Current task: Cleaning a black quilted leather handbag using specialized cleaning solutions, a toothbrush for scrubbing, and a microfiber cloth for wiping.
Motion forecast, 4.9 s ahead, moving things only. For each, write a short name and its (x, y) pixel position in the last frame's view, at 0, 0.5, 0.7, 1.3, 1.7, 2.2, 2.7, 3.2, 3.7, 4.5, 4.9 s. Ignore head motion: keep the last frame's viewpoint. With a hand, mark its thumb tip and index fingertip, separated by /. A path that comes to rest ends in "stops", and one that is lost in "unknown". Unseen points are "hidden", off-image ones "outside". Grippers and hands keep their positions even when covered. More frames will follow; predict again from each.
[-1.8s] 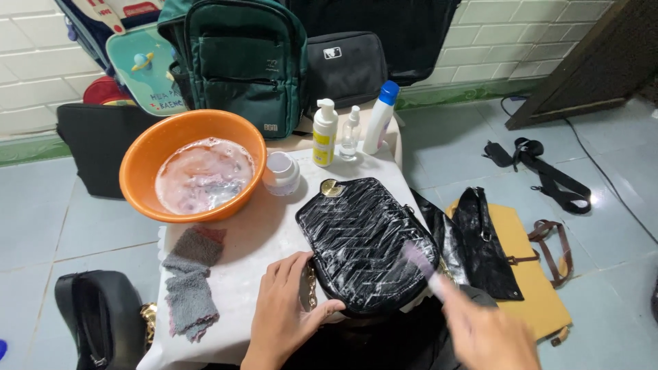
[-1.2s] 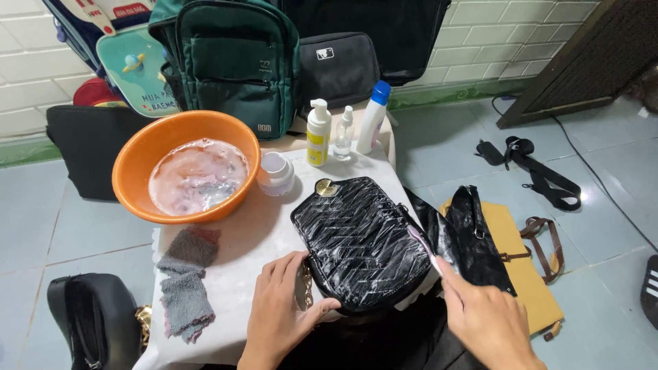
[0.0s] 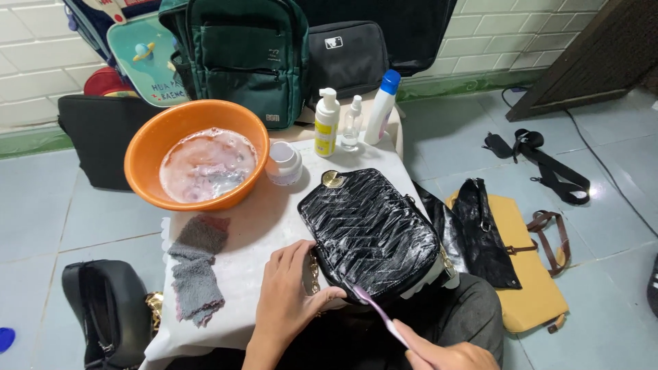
purple and white toothbrush: (381, 313) (384, 281) (415, 245) (382, 245) (355, 271) (384, 296) (382, 240) (348, 242) (351, 260) (382, 208) (363, 209)
right hand: (414, 351)/(398, 321) (411, 317)/(398, 285) (425, 287)/(415, 260) (401, 278)/(390, 249) (386, 298)/(371, 271) (428, 320)/(397, 296) (415, 270)/(393, 242) (377, 270)/(365, 240) (380, 296)/(369, 260) (392, 242)/(387, 217) (375, 238)/(369, 214)

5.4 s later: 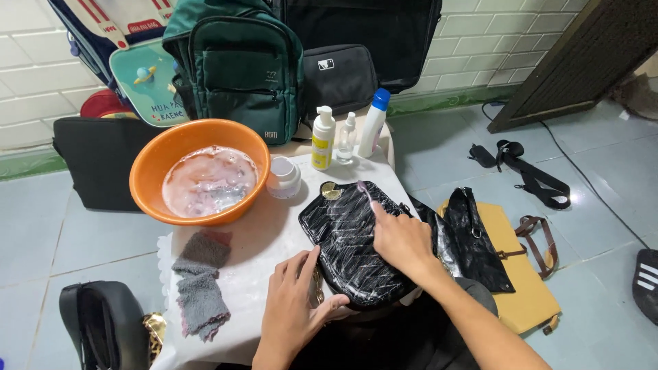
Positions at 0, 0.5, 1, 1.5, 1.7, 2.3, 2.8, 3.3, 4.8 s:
purple and white toothbrush: (370, 199) (357, 238) (387, 227) (371, 193) (330, 226) (336, 222) (335, 252) (373, 231) hidden
right hand: (381, 226)/(375, 208) (381, 256)/(374, 236) (398, 255)/(390, 220) (377, 218)/(373, 204) (353, 241)/(343, 225) (358, 235)/(343, 222) (367, 262)/(348, 247) (389, 258)/(374, 240) (242, 347)/(247, 318)

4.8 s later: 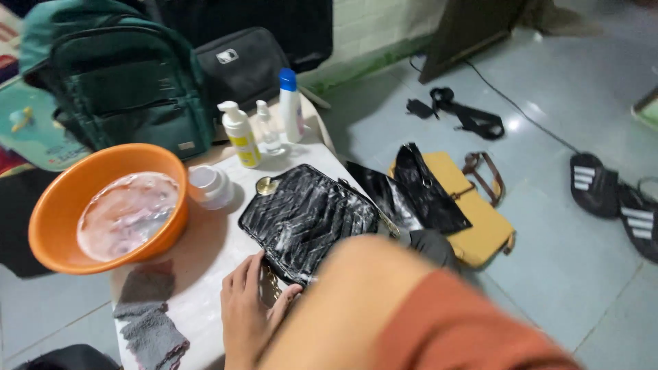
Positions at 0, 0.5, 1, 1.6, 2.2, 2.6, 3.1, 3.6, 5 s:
purple and white toothbrush: hidden hidden hidden (308, 231) (317, 198) (307, 243) (297, 191) (286, 187) (319, 198)

